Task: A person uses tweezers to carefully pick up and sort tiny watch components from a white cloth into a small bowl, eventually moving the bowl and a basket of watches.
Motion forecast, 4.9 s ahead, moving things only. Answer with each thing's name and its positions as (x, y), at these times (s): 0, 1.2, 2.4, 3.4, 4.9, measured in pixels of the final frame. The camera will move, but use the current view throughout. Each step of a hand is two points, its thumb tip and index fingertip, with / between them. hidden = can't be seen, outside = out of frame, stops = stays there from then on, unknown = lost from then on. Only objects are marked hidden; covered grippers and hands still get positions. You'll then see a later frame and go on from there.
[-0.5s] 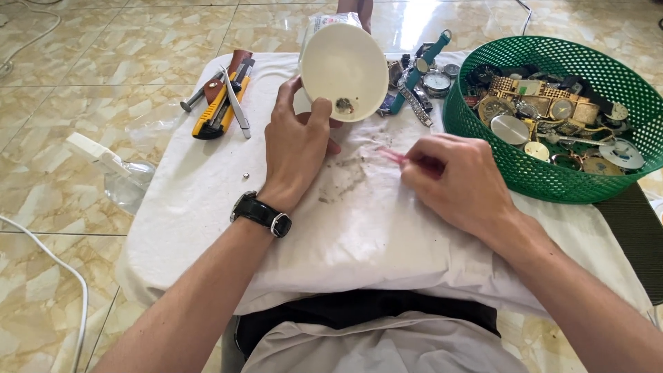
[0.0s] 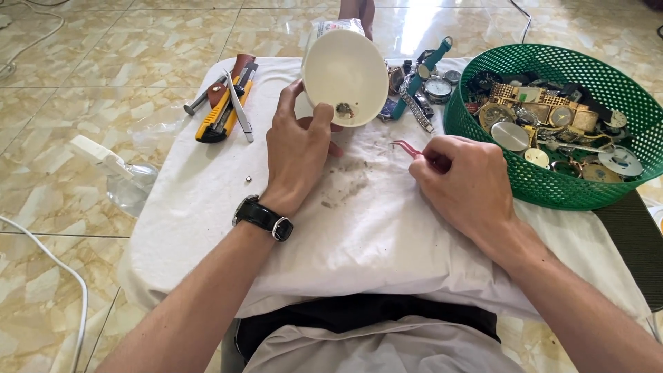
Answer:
small white bowl: (345, 78) (373, 94) (357, 86) (361, 88) (263, 74)
pink tweezers: (412, 151) (405, 133) (414, 159) (400, 133) (411, 150)
left hand: (328, 114)/(308, 83) (342, 120)/(330, 90) (330, 115)/(317, 97) (331, 117)/(319, 93) (270, 91)/(255, 105)
right hand: (421, 159)/(424, 162) (413, 146)/(416, 148) (425, 167)/(428, 174) (406, 144)/(413, 149) (428, 159)/(428, 174)

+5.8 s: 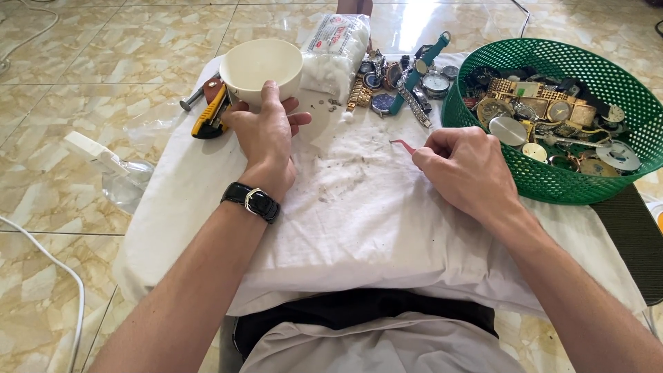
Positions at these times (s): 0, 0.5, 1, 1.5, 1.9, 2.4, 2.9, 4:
small white bowl: (262, 72) (262, 69) (273, 62) (267, 70) (272, 63) stops
pink tweezers: (407, 147) (357, 120) (308, 94) (346, 114) (376, 125) (371, 124) (367, 122) (374, 123)
gold wristwatch with metal band: (557, 110) (557, 110) (557, 110) (557, 110) (557, 110) (557, 110) (557, 110) (558, 63)
left hand: (269, 86)/(247, 102) (270, 90)/(244, 102) (276, 94)/(247, 97) (273, 84)/(252, 101) (307, 97)/(300, 101) (470, 115)/(481, 101) (510, 99)/(515, 87) (543, 55)/(546, 46)
right hand: (424, 157)/(420, 167) (383, 112)/(384, 121) (312, 106)/(321, 118) (357, 126)/(364, 134) (387, 133)/(389, 141) (406, 132)/(409, 129) (405, 133)/(407, 128) (402, 134)/(402, 127)

